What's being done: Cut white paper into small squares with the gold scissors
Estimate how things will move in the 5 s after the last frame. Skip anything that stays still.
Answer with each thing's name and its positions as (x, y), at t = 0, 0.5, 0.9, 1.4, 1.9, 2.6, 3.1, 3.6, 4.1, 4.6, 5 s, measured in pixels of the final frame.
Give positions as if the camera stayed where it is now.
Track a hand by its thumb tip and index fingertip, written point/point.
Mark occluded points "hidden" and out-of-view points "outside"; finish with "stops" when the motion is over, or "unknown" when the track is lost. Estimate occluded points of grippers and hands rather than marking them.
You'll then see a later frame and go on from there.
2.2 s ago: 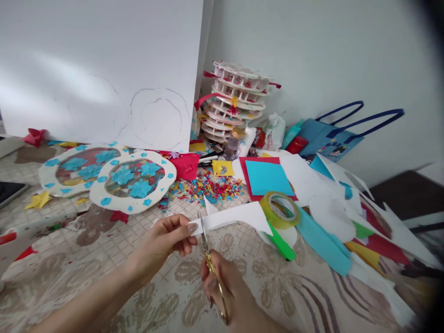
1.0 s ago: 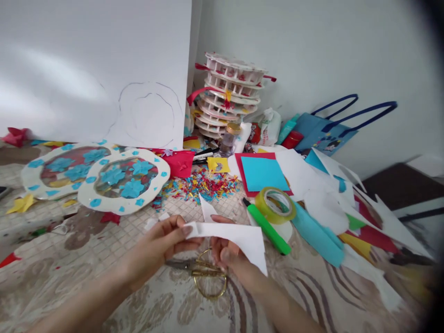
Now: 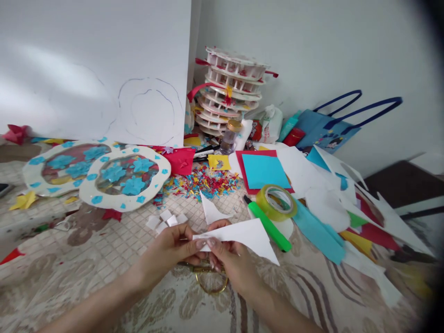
small white paper square: (198, 240) (161, 220) hidden hidden hidden hidden hidden hidden hidden hidden hidden
left hand: (209, 245)/(197, 248) (175, 217)/(168, 223) (210, 245)/(208, 244) (207, 239)/(201, 238) (206, 236)/(203, 242) (205, 235)/(198, 245) (206, 235)/(201, 246) (208, 241)/(201, 244) stops

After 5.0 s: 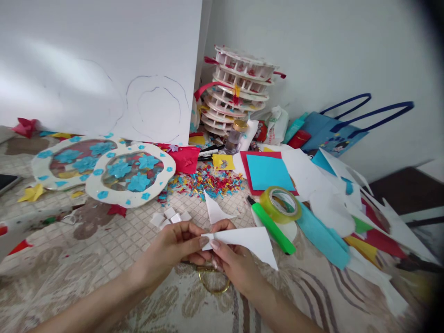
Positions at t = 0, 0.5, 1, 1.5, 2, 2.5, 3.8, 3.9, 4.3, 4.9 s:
gold scissors: (209, 272) (209, 272) (209, 272) (209, 272) (200, 265) (212, 253) (213, 259) (213, 259) (212, 259) (211, 262)
tapered white paper strip: (247, 240) (246, 242) (245, 244) (244, 244) (221, 206) (206, 176) (234, 211) (234, 212) (233, 214) (233, 220)
left hand: (211, 239)/(208, 241) (209, 229)/(207, 242) (214, 244)/(207, 244) (213, 244)/(207, 243) (191, 211)/(185, 211) (170, 190)/(166, 190) (199, 220)/(195, 219) stops
right hand: (213, 240)/(213, 238) (214, 239)/(216, 238) (216, 236)/(215, 239) (212, 238)/(212, 236) (226, 277)/(213, 268) (232, 281)/(219, 267) (202, 269)/(204, 264) (201, 268)/(204, 264) (209, 265)/(204, 271) (202, 262)/(200, 273)

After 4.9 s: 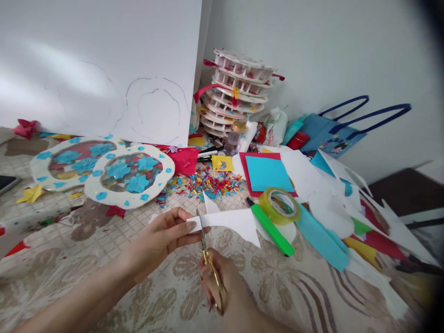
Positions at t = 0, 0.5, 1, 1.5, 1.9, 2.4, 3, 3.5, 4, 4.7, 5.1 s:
tapered white paper strip: (231, 221) (209, 194) (253, 227) (244, 227) (237, 234) (238, 238) (238, 234) stops
small white paper square: hidden hidden (184, 215) (165, 211) hidden hidden hidden hidden hidden hidden hidden
left hand: (197, 223)/(192, 224) (181, 201)/(173, 204) (189, 217)/(182, 216) (181, 217)/(178, 215) (207, 238)/(200, 240) (211, 241)/(205, 242) (209, 238)/(207, 244) (210, 235)/(206, 244) (204, 230)/(205, 241) (212, 240)/(209, 243) (212, 239)/(207, 242)
right hand: (200, 264)/(198, 275) (210, 274)/(212, 264) (235, 222)/(226, 221) (228, 225)/(219, 225) (222, 232)/(211, 228) (216, 238)/(211, 236) (217, 236)/(213, 235) (215, 236)/(212, 233) stops

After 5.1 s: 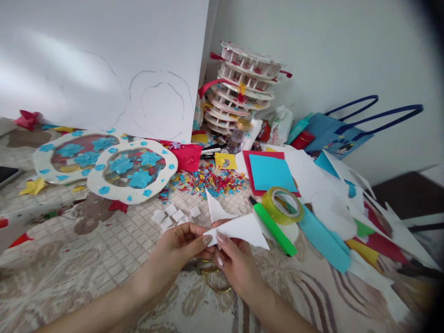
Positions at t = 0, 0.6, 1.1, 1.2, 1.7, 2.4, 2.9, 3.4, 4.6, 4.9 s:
gold scissors: (207, 268) (205, 265) (203, 268) (211, 264) (220, 259) (217, 260) (214, 260) hidden (211, 269) (211, 269)
tapered white paper strip: (242, 229) (220, 202) (213, 194) (205, 182) (220, 197) (231, 221) (227, 222) (224, 216) (234, 237) (241, 231)
small white paper square: hidden hidden hidden hidden hidden hidden hidden hidden (200, 238) (186, 226)
left hand: (216, 236)/(211, 240) (196, 210)/(191, 212) (186, 202)/(180, 203) (179, 194)/(174, 196) (190, 205)/(186, 207) (204, 223)/(198, 224) (202, 221)/(197, 223) (197, 216)/(191, 217) (217, 240)/(210, 235) (199, 230)/(201, 223)
right hand: (220, 234)/(216, 229) (221, 265)/(216, 255) (233, 283)/(213, 268) (235, 284)/(218, 265) (209, 278)/(211, 265) (213, 272)/(208, 272) (208, 267)/(205, 277) unknown

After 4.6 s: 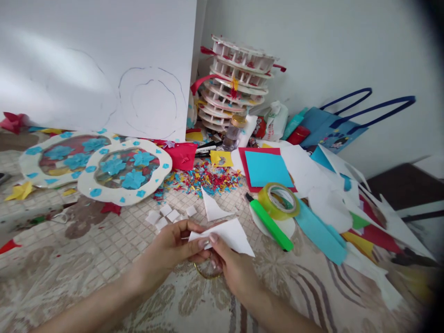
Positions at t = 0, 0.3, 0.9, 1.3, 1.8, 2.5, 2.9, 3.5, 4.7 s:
gold scissors: (207, 267) (207, 267) (207, 267) (207, 267) (207, 267) (207, 267) (207, 267) (207, 267) (210, 259)
tapered white paper strip: (230, 235) (236, 229) (231, 231) (231, 232) (231, 230) (231, 230) (233, 230) (214, 210) (214, 209)
small white paper square: (195, 238) (180, 225) hidden hidden hidden hidden hidden (181, 247) (181, 247)
left hand: (211, 239)/(206, 234) (194, 229)/(196, 223) (210, 235)/(206, 242) (208, 231)/(206, 241) (207, 233)/(204, 243) (212, 241)/(206, 244) (214, 243)/(209, 246) (197, 218)/(190, 218) (192, 217)/(188, 220)
right hand: (213, 234)/(212, 249) (219, 226)/(224, 250) (219, 233)/(212, 227) (214, 235)/(213, 229) (214, 234)/(212, 229) (219, 232)/(212, 228) (216, 234)/(211, 233) (222, 264)/(209, 251) (201, 277)/(199, 270)

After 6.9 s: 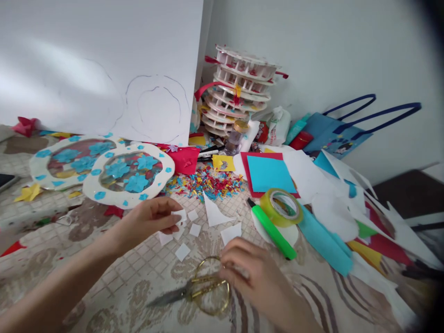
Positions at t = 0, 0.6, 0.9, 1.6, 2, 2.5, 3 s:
tapered white paper strip: (232, 233) (234, 251) (232, 232) (224, 207) (238, 200) (231, 204) (219, 209)
small white paper square: (182, 252) (182, 252) (182, 252) (189, 239) (192, 232) stops
left hand: (184, 217)/(182, 214) (176, 220)/(171, 221) (176, 221)/(166, 223) unknown
right hand: (221, 268)/(223, 271) (231, 245)/(236, 232) (241, 224)/(243, 228) (235, 206)/(232, 214) (246, 202)/(245, 208) (239, 206)/(239, 211) (229, 211)/(230, 214)

